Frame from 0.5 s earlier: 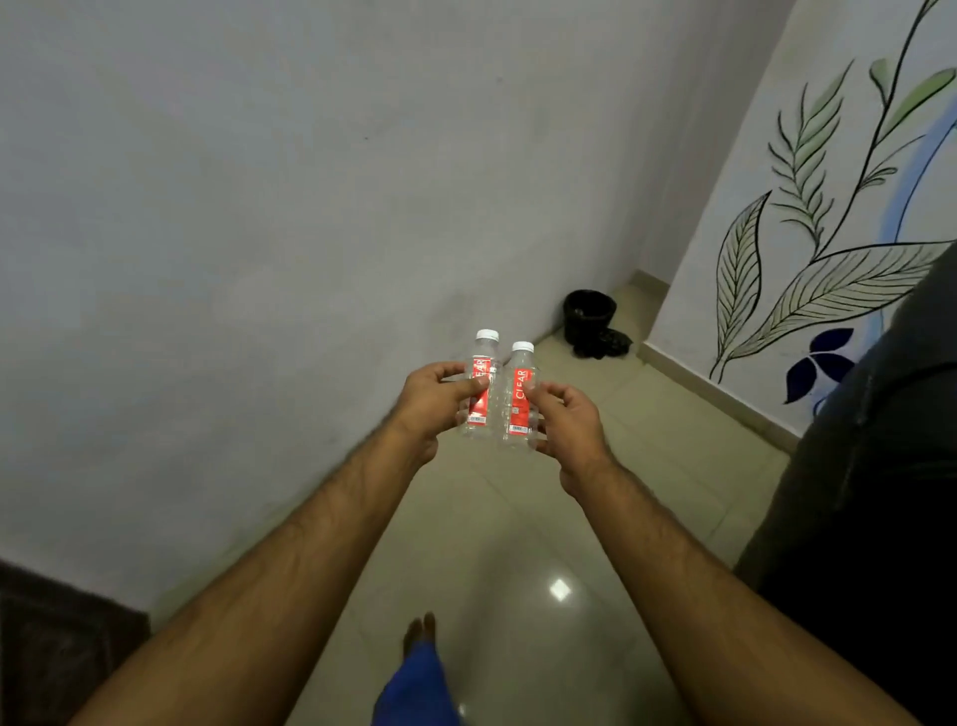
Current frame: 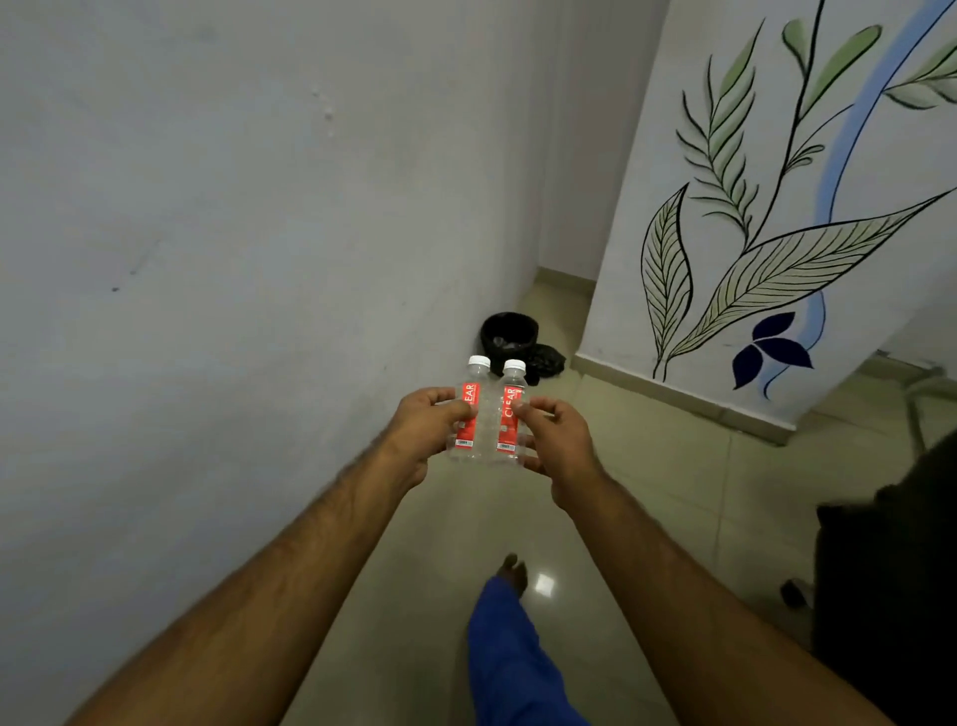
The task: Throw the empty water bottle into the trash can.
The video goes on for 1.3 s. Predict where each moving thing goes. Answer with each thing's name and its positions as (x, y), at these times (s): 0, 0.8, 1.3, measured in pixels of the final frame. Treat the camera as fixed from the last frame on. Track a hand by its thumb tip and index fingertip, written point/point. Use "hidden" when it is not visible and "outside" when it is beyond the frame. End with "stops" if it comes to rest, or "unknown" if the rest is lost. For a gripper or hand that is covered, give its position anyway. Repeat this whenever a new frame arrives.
clear plastic bottle with red label: (470, 409) (496, 258) (505, 295)
clear plastic bottle with red label: (510, 412) (512, 256) (517, 299)
left hand: (472, 406)/(472, 396) (496, 256)/(495, 258) (506, 294)/(506, 296)
right hand: (515, 403)/(523, 402) (514, 255)/(517, 256) (518, 299)/(519, 299)

